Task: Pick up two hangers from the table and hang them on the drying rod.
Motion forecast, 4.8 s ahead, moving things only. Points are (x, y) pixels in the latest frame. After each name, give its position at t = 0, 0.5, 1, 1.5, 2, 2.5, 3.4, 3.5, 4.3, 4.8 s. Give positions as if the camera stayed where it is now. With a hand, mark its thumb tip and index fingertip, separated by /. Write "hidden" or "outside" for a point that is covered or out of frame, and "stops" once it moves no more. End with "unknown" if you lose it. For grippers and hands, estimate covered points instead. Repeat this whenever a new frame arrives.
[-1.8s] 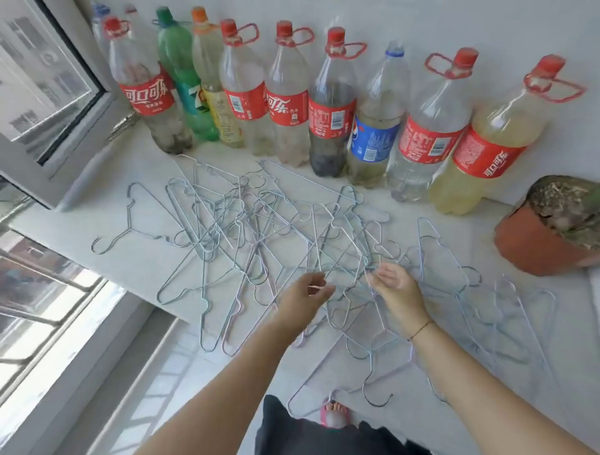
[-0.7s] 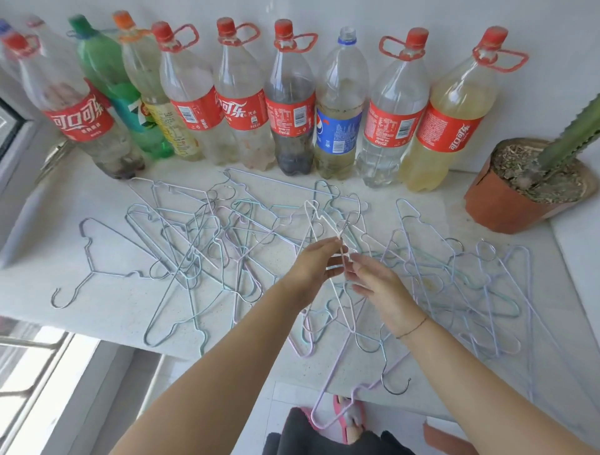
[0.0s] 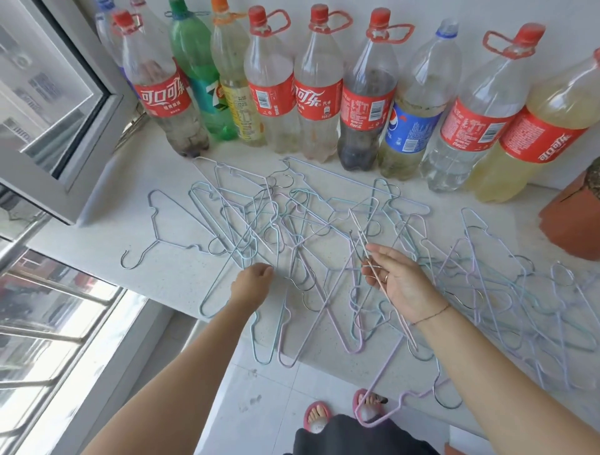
white wire hanger: (380, 277) (371, 283) (334, 301) outside hidden hidden hidden hidden hidden hidden
pale blue wire hanger: (234, 272) (231, 275) (253, 382) outside hidden hidden hidden hidden hidden hidden
left hand: (272, 271)/(276, 275) (271, 282)/(274, 275) (218, 328)/(228, 317) outside unknown
right hand: (371, 253)/(365, 245) (373, 255)/(366, 245) (332, 305)/(316, 283) outside unknown

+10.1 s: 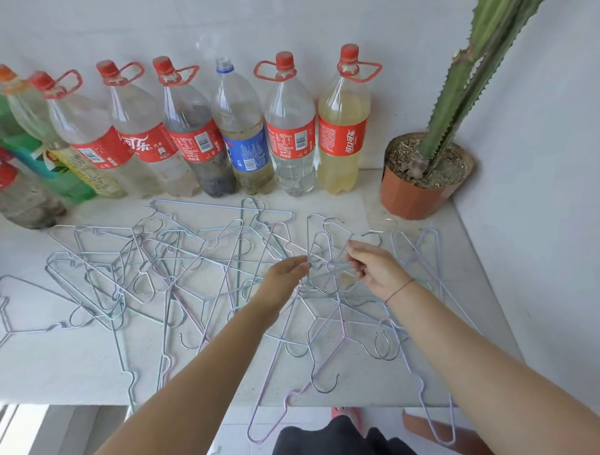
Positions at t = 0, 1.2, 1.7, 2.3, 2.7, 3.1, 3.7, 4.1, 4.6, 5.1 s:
gray-blue wire hanger: (326, 258) (257, 299) (216, 323) (184, 330) (154, 312) (161, 334) (169, 332) (176, 329) (193, 329) (186, 332)
gray-green wire hanger: (305, 314) (305, 314) (283, 319) (272, 296) (237, 296) (254, 301) (264, 298) (241, 309) (244, 313) (237, 323)
left hand: (307, 265)/(311, 259) (239, 292)/(246, 288) (194, 324)/(201, 319) (155, 307)/(159, 301) (120, 315)/(117, 311) (129, 337)/(133, 327) (145, 335)/(147, 329) (152, 332)/(155, 327) (169, 334)/(174, 331) (161, 339)/(163, 336)
right hand: (349, 250)/(345, 244) (323, 342)/(313, 332) (283, 348)/(285, 345) (292, 324)/(296, 324) (251, 326)/(251, 330) (280, 340)/(275, 347) (276, 315)/(272, 328) (262, 316)/(261, 322) (270, 338)/(267, 329) (271, 357)/(272, 359)

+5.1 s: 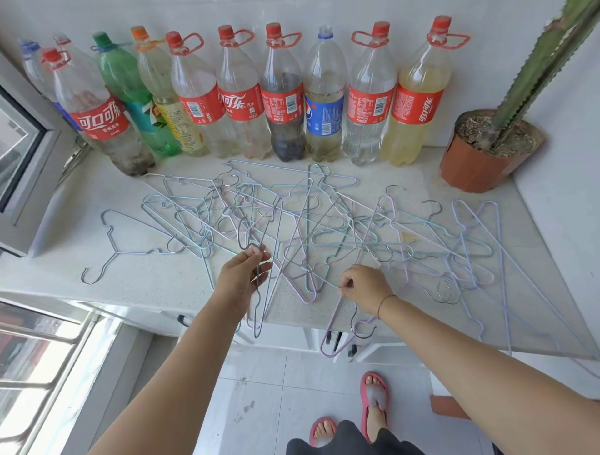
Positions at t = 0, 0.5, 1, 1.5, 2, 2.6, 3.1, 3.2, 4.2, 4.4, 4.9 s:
gray-blue wire hanger: (265, 265) (269, 261) (244, 272) (219, 305) outside hidden hidden hidden hidden hidden hidden
gray-green wire hanger: (314, 258) (315, 251) (306, 264) (269, 278) outside hidden hidden hidden hidden hidden hidden
left hand: (262, 253)/(265, 249) (272, 247)/(270, 246) (246, 255)/(243, 253) (216, 287)/(214, 283) outside unknown
right hand: (343, 289)/(343, 291) (333, 285)/(335, 285) (310, 304)/(313, 303) (274, 272)/(275, 273) outside unknown

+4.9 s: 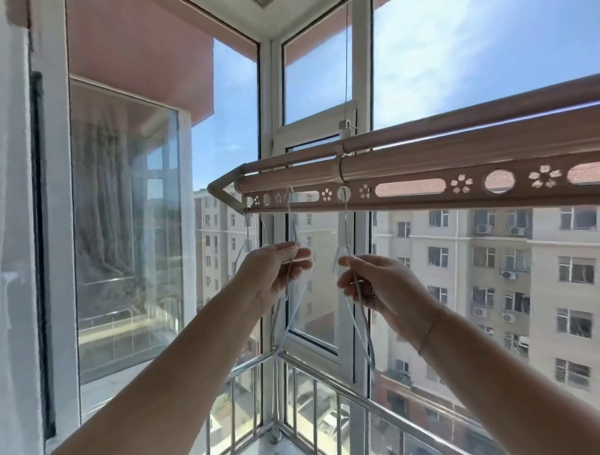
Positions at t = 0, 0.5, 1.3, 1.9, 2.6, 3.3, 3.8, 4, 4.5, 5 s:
gray-blue wire hanger: (292, 277) (294, 264) (294, 267) hidden hidden hidden hidden hidden hidden hidden
gray-green wire hanger: (354, 291) (342, 281) (350, 296) hidden hidden hidden hidden hidden hidden hidden
left hand: (297, 250)/(305, 246) (302, 246)/(309, 243) (263, 308)/(279, 313) outside unknown
right hand: (346, 258)/(334, 262) (336, 250)/(327, 253) (382, 320)/(376, 320) outside unknown

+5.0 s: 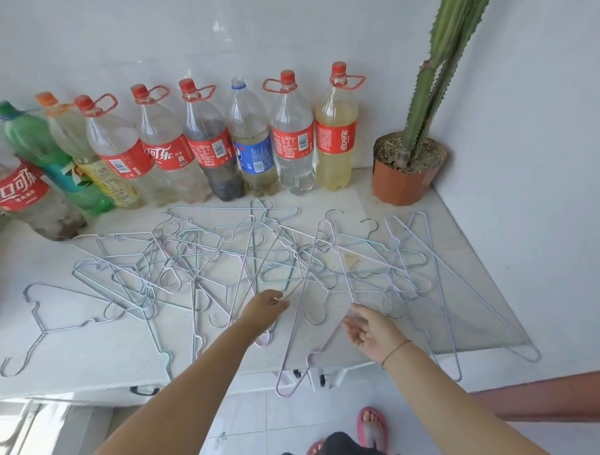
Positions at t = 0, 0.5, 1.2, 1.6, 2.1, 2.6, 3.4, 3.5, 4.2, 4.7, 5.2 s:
white wire hanger: (277, 277) (244, 274) (211, 275) (204, 257) (190, 278) outside hidden hidden hidden hidden hidden
large pink wire hanger: (322, 314) (332, 307) (333, 312) (334, 314) (302, 301) (234, 370) hidden hidden hidden hidden hidden
left hand: (288, 301)/(283, 295) (259, 271)/(260, 272) (184, 256)/(188, 261) (163, 246)/(172, 248) (172, 277)/(178, 280) outside unknown
right hand: (347, 306)/(349, 309) (331, 277)/(328, 279) (322, 260)/(313, 262) (315, 271)/(309, 276) (282, 258)/(275, 263) (177, 356)/(159, 362) unknown

